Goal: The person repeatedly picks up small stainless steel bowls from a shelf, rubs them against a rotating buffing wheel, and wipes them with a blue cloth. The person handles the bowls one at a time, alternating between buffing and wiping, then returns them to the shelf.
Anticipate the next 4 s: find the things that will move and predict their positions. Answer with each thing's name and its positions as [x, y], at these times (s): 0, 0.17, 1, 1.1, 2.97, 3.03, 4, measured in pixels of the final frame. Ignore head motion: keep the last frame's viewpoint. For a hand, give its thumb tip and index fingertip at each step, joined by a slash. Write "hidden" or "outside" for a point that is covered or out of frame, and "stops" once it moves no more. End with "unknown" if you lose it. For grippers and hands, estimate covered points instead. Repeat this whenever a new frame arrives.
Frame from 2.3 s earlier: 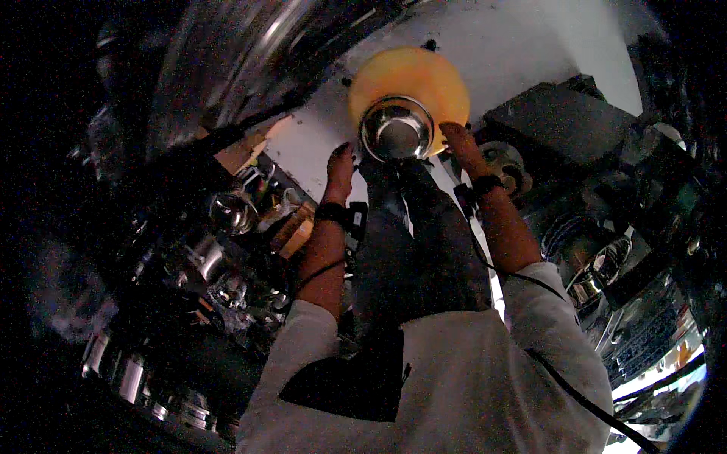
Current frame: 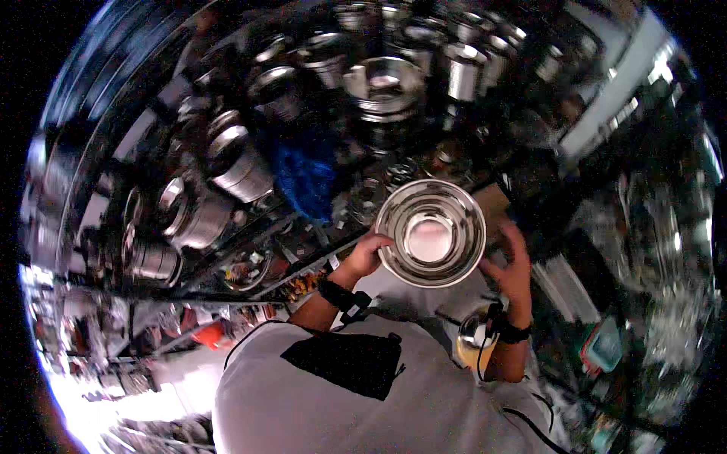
stainless steel bowl: [431, 233] [360, 223] [265, 222] [274, 211] [297, 192] [300, 194] [280, 199]
blue cloth: [304, 176] [304, 176] [337, 130] [333, 150] [365, 186] [366, 181] [348, 241]
left hand: [388, 260]/[393, 237] [312, 235]/[334, 224] [240, 238]/[240, 219] [249, 224]/[248, 206] [284, 197]/[287, 196] [287, 201]/[289, 198] [272, 203]/[277, 193]
right hand: [478, 270]/[486, 243] [446, 226]/[454, 186] [324, 143]/[331, 107] [319, 159]/[320, 119] [361, 195]/[373, 153] [360, 184]/[373, 142] [332, 209]/[330, 175]

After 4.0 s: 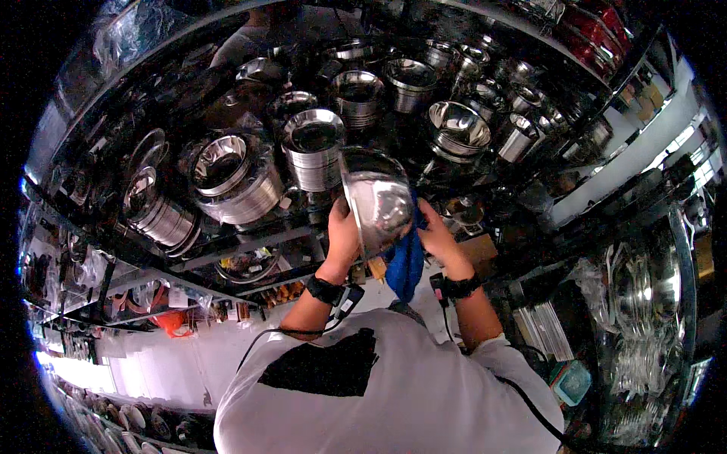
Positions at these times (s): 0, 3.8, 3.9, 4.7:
stainless steel bowl: [376, 201] [472, 125] [472, 125] hidden
blue cloth: [406, 259] [398, 166] stops
left hand: [361, 202]/[365, 194] [471, 222]/[469, 214] [478, 254]/[476, 249] [457, 339]/[449, 338]
right hand: [409, 226]/[414, 195] [483, 273]/[475, 273] [484, 295]/[477, 295] [439, 381]/[439, 380]

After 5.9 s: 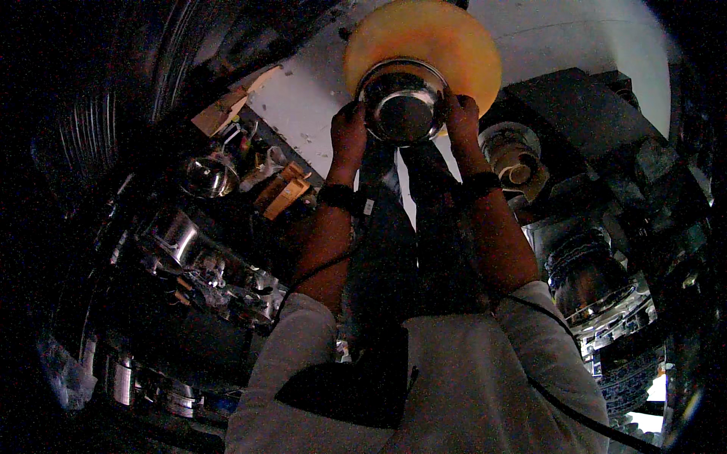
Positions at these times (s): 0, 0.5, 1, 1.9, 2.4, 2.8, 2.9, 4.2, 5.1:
stack of nested steel bowls: [403, 101] [402, 101] [404, 105] [405, 105] [407, 105] [403, 104] [403, 105] [405, 98] [407, 76]
left hand: [362, 107]/[364, 106] [355, 108]/[352, 111] [358, 114]/[359, 118] [361, 112]/[360, 116] [357, 105]/[357, 103] [361, 102]/[367, 95] [362, 108]/[363, 98] [411, 152]/[408, 144] [422, 122]/[419, 112]
right hand: [442, 91]/[441, 104] [444, 91]/[444, 101] [443, 89]/[447, 98] [448, 92]/[453, 96] [456, 96]/[456, 98] [446, 99]/[444, 99] [446, 99]/[440, 99] [421, 100]/[440, 62] [413, 106]/[425, 61]

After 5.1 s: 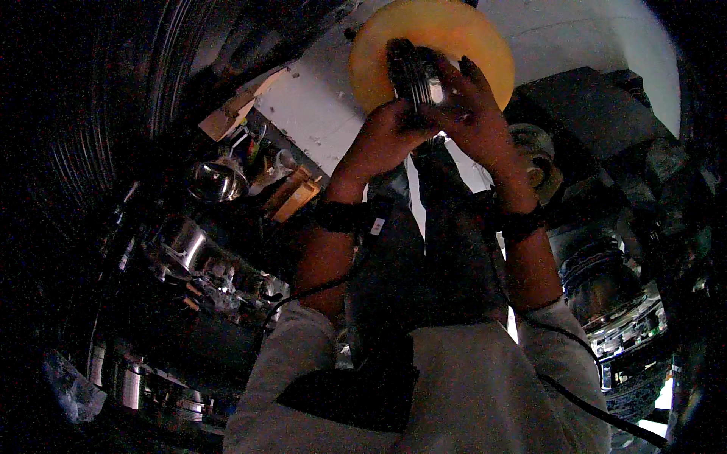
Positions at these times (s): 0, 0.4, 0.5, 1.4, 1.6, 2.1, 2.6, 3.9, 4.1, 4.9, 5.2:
stack of nested steel bowls: [420, 82] [416, 83] [417, 82] [419, 86] [421, 85] [440, 91] [467, 101] [445, 106] stops
left hand: [436, 129]/[432, 118] [427, 123]/[429, 114] [427, 124]/[430, 113] [430, 128]/[428, 116] [435, 123]/[431, 113] [463, 130]/[455, 115] [420, 97]/[405, 93] [397, 115]/[382, 122] [393, 119]/[378, 126] [392, 103]/[375, 95] [392, 100]/[378, 93]
right hand: [426, 112]/[439, 63] [421, 107]/[425, 60] [421, 107]/[425, 59] [426, 106]/[429, 58] [428, 104]/[431, 57] [469, 97]/[482, 75] [520, 94]/[528, 93] [497, 110]/[506, 103] [495, 107]/[503, 101] [489, 91]/[501, 81] [489, 84]/[500, 80]

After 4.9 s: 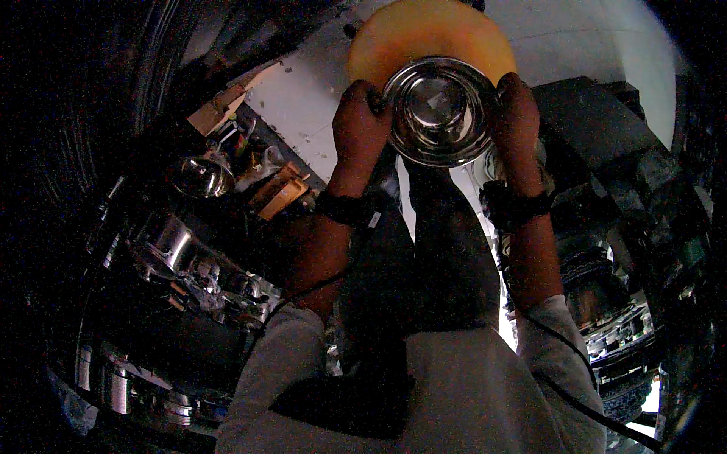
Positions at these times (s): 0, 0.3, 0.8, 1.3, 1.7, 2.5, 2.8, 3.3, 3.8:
stack of nested steel bowls: [441, 111] [440, 111] [442, 114] [447, 110] [451, 113] [289, 228] [297, 264] [332, 237] [284, 267]
left hand: [389, 104]/[372, 95] [389, 101]/[375, 94] [390, 106]/[375, 100] [395, 127]/[376, 107] [393, 156]/[377, 131] [324, 236]/[326, 209] [302, 275]/[304, 255] [346, 256]/[356, 246] [290, 282]/[296, 270]
right hand: [489, 97]/[502, 88] [489, 90]/[500, 86] [495, 90]/[504, 87] [527, 110]/[534, 104] [498, 149]/[504, 137] [278, 257]/[277, 241] [224, 266]/[213, 253] [188, 264]/[185, 253] [151, 287]/[147, 265]

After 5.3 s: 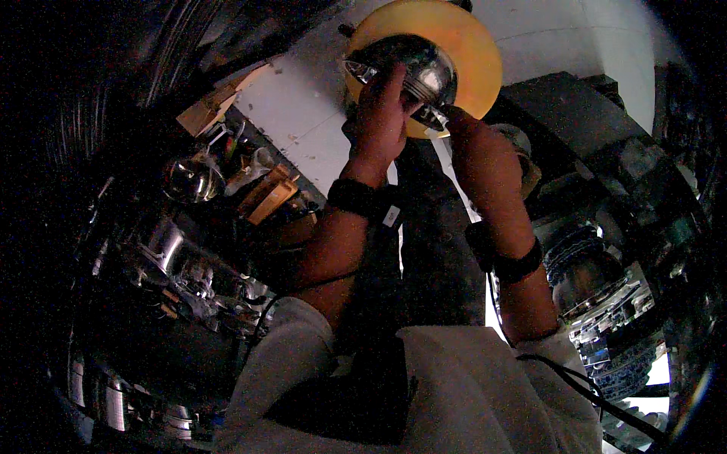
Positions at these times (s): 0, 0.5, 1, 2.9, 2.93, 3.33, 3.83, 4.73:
stack of nested steel bowls: [403, 82] [407, 72] [403, 71] [391, 95] [389, 99] [408, 95] [406, 87] [399, 85]
small thin metal tool: [443, 112] [455, 90] [452, 93] [489, 76] [490, 75] [495, 96] [461, 118] [447, 104]
left hand: [414, 104]/[396, 65] [403, 53]/[410, 52] [408, 53]/[414, 53] [390, 100]/[395, 107] [384, 99]/[392, 110] [417, 94]/[419, 99] [417, 88]/[422, 96] [422, 74]/[415, 92]
right hand: [459, 136]/[453, 117] [468, 108]/[463, 95] [472, 112]/[466, 99] [495, 85]/[491, 82] [497, 83]/[493, 81] [500, 109]/[497, 100] [475, 136]/[471, 119] [463, 120]/[458, 114]

